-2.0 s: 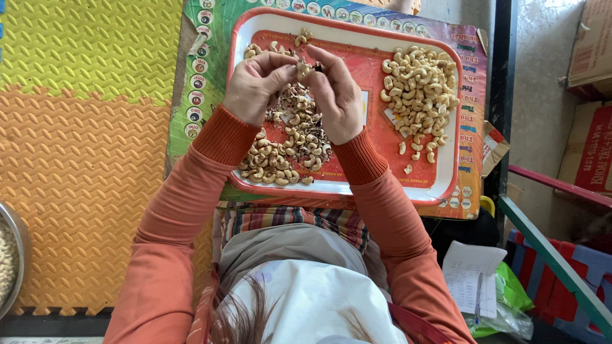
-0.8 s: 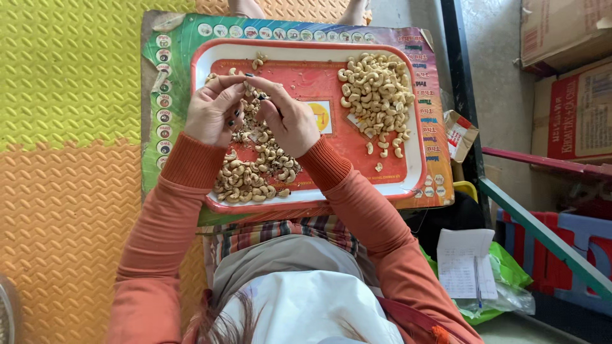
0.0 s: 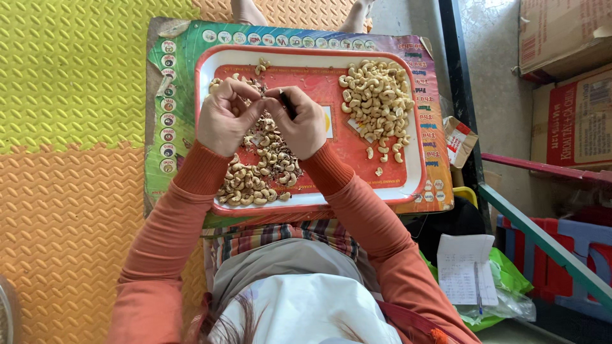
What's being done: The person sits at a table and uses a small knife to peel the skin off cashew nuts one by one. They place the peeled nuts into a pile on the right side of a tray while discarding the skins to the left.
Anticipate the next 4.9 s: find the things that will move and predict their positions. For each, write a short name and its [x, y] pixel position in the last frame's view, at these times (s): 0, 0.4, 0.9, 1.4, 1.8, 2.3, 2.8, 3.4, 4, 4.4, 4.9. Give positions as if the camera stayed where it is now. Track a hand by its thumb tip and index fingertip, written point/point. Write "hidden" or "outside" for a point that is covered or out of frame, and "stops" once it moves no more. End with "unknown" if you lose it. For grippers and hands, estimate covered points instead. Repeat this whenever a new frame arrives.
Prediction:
small black peeling knife: [287, 104] [289, 94] [291, 93] [269, 97] [267, 99] [268, 100] [269, 99] [271, 97] [270, 97] [273, 96] [287, 85]
cashew nut: [263, 98] [265, 98] [265, 97] [257, 89] [257, 89] [258, 89] [257, 92] [260, 92] [256, 89] [248, 85] hidden
left hand: [266, 101]/[257, 97] [268, 98]/[267, 89] [269, 104]/[262, 98] [260, 95]/[251, 95] [259, 96]/[251, 94] [260, 96]/[250, 94] [261, 97]/[253, 95] [263, 98]/[255, 96] [260, 96]/[250, 90] [252, 91]/[247, 87] [220, 74]/[220, 76]
right hand: [268, 101]/[268, 94] [272, 98]/[271, 88] [272, 98]/[270, 93] [270, 103]/[265, 81] [270, 104]/[264, 80] [272, 105]/[265, 80] [270, 104]/[265, 84] [274, 101]/[266, 85] [270, 102]/[262, 81] [272, 99]/[261, 84] [290, 87]/[284, 68]

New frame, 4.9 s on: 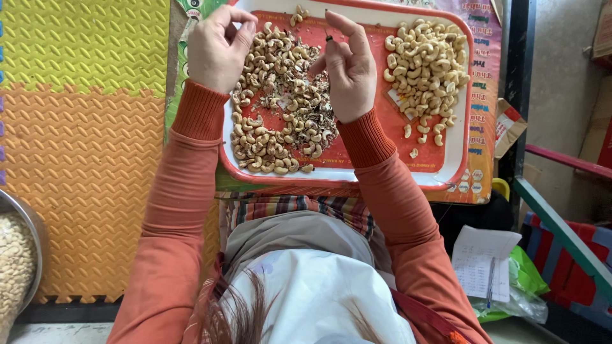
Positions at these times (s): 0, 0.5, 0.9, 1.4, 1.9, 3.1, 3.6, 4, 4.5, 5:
small black peeling knife: [329, 40] [317, 45] [314, 47] [310, 55] [309, 56] hidden hidden [308, 56] stops
cashew nut: hidden hidden hidden [285, 48] [293, 42] [296, 48] [294, 50] [291, 42] [281, 34] [291, 45]
left hand: [252, 20]/[252, 22] [233, 43]/[231, 43] [250, 56]/[241, 58] [286, 53]/[284, 55] [288, 47]/[294, 45] [291, 50]/[292, 50] [290, 49]/[290, 51] [289, 51]/[293, 45] [276, 38]/[274, 44] [286, 50]/[290, 35]
right hand: [332, 42]/[328, 18] [321, 49]/[316, 27] [317, 50]/[312, 28] [307, 61]/[295, 37] [305, 62]/[302, 32] [307, 56]/[302, 29] [307, 58]/[299, 34] [308, 62]/[297, 35] [306, 64]/[292, 38] [309, 59]/[299, 30]

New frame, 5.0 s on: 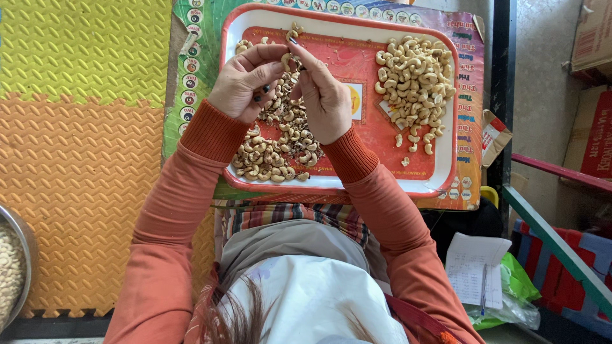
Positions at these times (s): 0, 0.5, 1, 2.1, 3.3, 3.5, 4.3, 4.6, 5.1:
left hand: [282, 64]/[286, 51] [281, 62]/[286, 48] [280, 65]/[286, 52] [289, 69]/[289, 55] [290, 69]/[293, 60] [290, 72]/[289, 54] [282, 61]/[284, 56] [221, 34]/[218, 28] [237, 62]/[231, 64]
right hand: [304, 73]/[295, 47] [299, 79]/[295, 49] [297, 78]/[292, 50] [304, 71]/[297, 45] [303, 69]/[296, 46] [301, 76]/[301, 43] [313, 69]/[304, 48] [307, 72]/[295, 57] [301, 74]/[291, 64]

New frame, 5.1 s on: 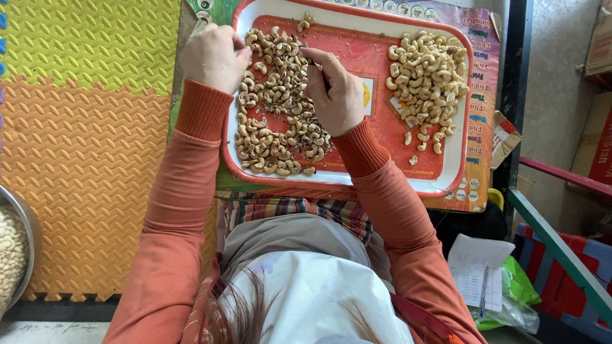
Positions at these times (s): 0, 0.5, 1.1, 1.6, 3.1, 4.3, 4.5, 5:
left hand: [247, 52]/[240, 53] [255, 50]/[247, 53] [225, 26]/[229, 29] [257, 35]/[248, 38] [288, 51]/[292, 42] [290, 50]/[294, 42] [293, 50]/[293, 45] [290, 52]/[297, 43]
right hand: [314, 67]/[304, 55] [310, 69]/[301, 57] [309, 70]/[300, 56] [307, 71]/[298, 56] [305, 74]/[306, 44] [308, 64]/[306, 38] [311, 62]/[305, 39] [313, 69]/[304, 45]

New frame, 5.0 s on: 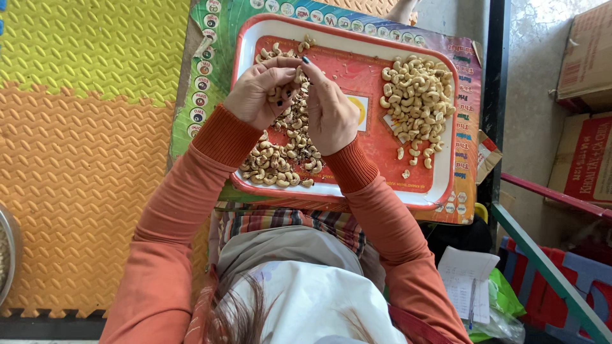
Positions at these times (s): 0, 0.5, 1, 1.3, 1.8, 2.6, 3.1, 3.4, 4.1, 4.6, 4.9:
small black peeling knife: hidden hidden hidden [324, 85] [333, 106] [339, 115] [475, 112] [432, 102] [395, 108] [351, 112] [338, 114]
handful of peeled cashews: [277, 93] [276, 94] [278, 94] [274, 81] [272, 78] [325, 104] [453, 111] hidden hidden hidden hidden
left hand: [293, 71]/[299, 62] [290, 71]/[298, 62] [292, 67]/[300, 60] [265, 42]/[297, 55] [252, 36]/[294, 48] [271, 48]/[289, 44] [286, 67]/[294, 55] [269, 52]/[276, 43] [299, 120]/[288, 112] [272, 166]/[262, 142] [274, 184]/[265, 137]
right hand: [315, 87]/[307, 65] [309, 88]/[305, 65] [313, 85]/[310, 63] [313, 85]/[318, 58] [321, 84]/[312, 67] [333, 94]/[316, 81] [459, 98]/[451, 89] [420, 84]/[409, 64] [386, 112]/[376, 112] [342, 119]/[332, 111] [326, 120]/[318, 109]

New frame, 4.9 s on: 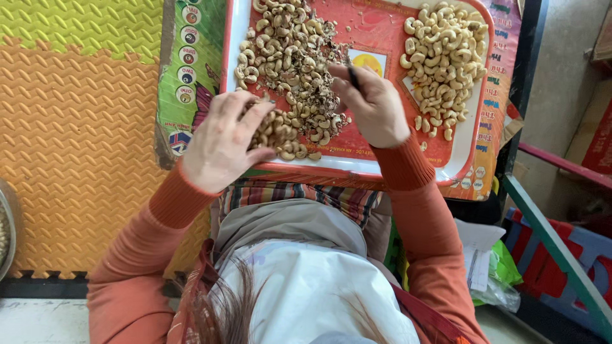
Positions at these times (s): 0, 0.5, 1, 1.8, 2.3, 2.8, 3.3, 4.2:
small black peeling knife: [353, 76] [355, 122] [307, 124] [337, 28] [344, 23] [329, 37] stops
handful of unpeeled cashews: [271, 132] [266, 85] hidden hidden hidden hidden hidden hidden
cashew nut: hidden hidden hidden hidden [313, 8] [312, 11] [319, 21] [318, 24]
left hand: [278, 156]/[268, 102] [279, 102]/[274, 89] [274, 145]/[269, 129] [284, 120]/[289, 114] [312, 11]/[312, 2] [306, 12]/[301, 7] [308, 21]/[315, 14] [311, 31]/[306, 22]
right hand: [339, 83]/[330, 70] [339, 126]/[320, 117] [297, 137]/[278, 136] [345, 29]/[324, 19] [343, 28]/[333, 14] [333, 39]/[322, 11] [331, 41]/[325, 14] [331, 43]/[328, 15]

